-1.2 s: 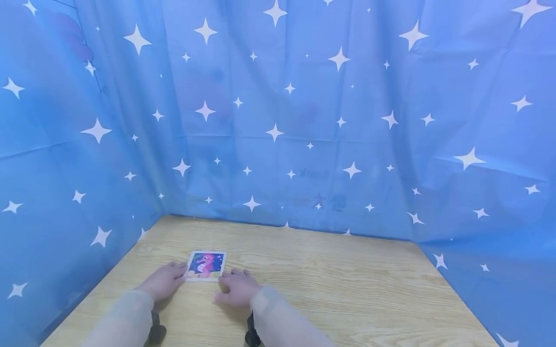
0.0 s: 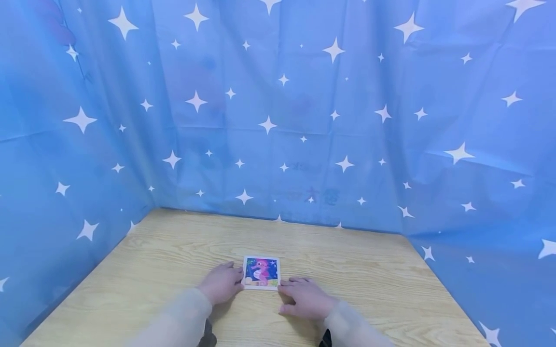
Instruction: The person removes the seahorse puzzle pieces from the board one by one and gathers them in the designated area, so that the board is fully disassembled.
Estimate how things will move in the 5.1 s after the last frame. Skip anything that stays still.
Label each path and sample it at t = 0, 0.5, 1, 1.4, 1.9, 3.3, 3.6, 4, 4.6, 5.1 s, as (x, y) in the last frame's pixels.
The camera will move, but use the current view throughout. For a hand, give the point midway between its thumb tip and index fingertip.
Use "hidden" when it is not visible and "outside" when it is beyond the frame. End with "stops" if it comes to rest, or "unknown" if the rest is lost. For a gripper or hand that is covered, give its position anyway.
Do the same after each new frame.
seahorse puzzle board: (261, 273) (275, 277) stops
blue-green corner puzzle piece: (252, 263) (266, 267) stops
pink seahorse-head puzzle piece: (261, 263) (276, 268) (276, 268) (276, 268) (276, 268) hidden hidden hidden hidden hidden
dark blue corner puzzle piece: (272, 264) (287, 269) (287, 269) (287, 269) hidden hidden hidden hidden hidden hidden
left hand: (250, 281) (265, 287) (272, 288) (278, 299) stops
right hand: (283, 301) (299, 307) (300, 307) (300, 308) (288, 278) (273, 269) stops

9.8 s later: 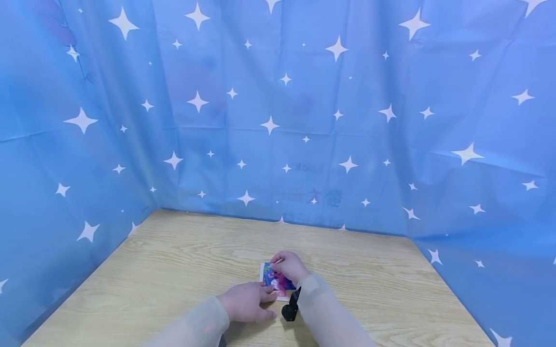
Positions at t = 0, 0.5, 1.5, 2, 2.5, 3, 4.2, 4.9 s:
blue-green corner puzzle piece: (269, 267) (277, 263) (314, 270) stops
right hand: (277, 266) (285, 261) (325, 267) (324, 267) (318, 263) (286, 264) (280, 272) (283, 268)

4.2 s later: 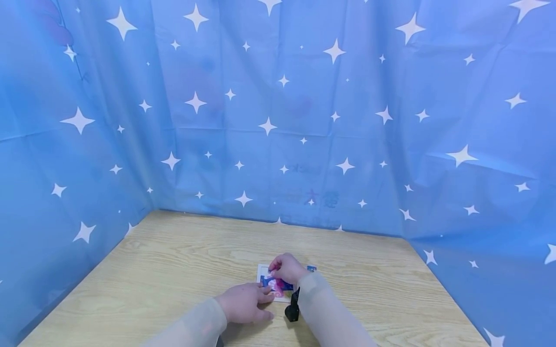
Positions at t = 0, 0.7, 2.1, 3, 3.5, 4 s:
pink seahorse-head puzzle piece: (274, 272) (276, 271) (277, 270) (277, 271) (278, 267) (307, 262)
right hand: (278, 273) (281, 269) (285, 269) (286, 269) (287, 265) (316, 261)

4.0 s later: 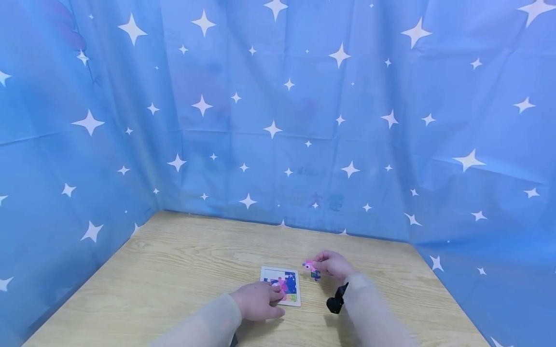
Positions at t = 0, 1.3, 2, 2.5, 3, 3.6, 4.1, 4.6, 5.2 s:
pink seahorse-head puzzle piece: (310, 265) (333, 276) stops
right hand: (320, 264) (343, 277) (337, 269) (301, 266) (293, 279) (294, 279) (294, 275) (294, 277) (296, 273)

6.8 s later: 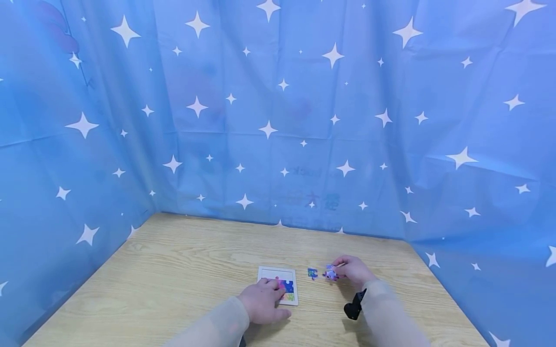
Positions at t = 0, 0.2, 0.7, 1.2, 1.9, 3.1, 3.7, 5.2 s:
dark blue corner puzzle piece: (331, 272) (338, 273) (349, 279) stops
right hand: (341, 269) (348, 271) (359, 276) (359, 276) (346, 267) (288, 282) (288, 281) (272, 282)

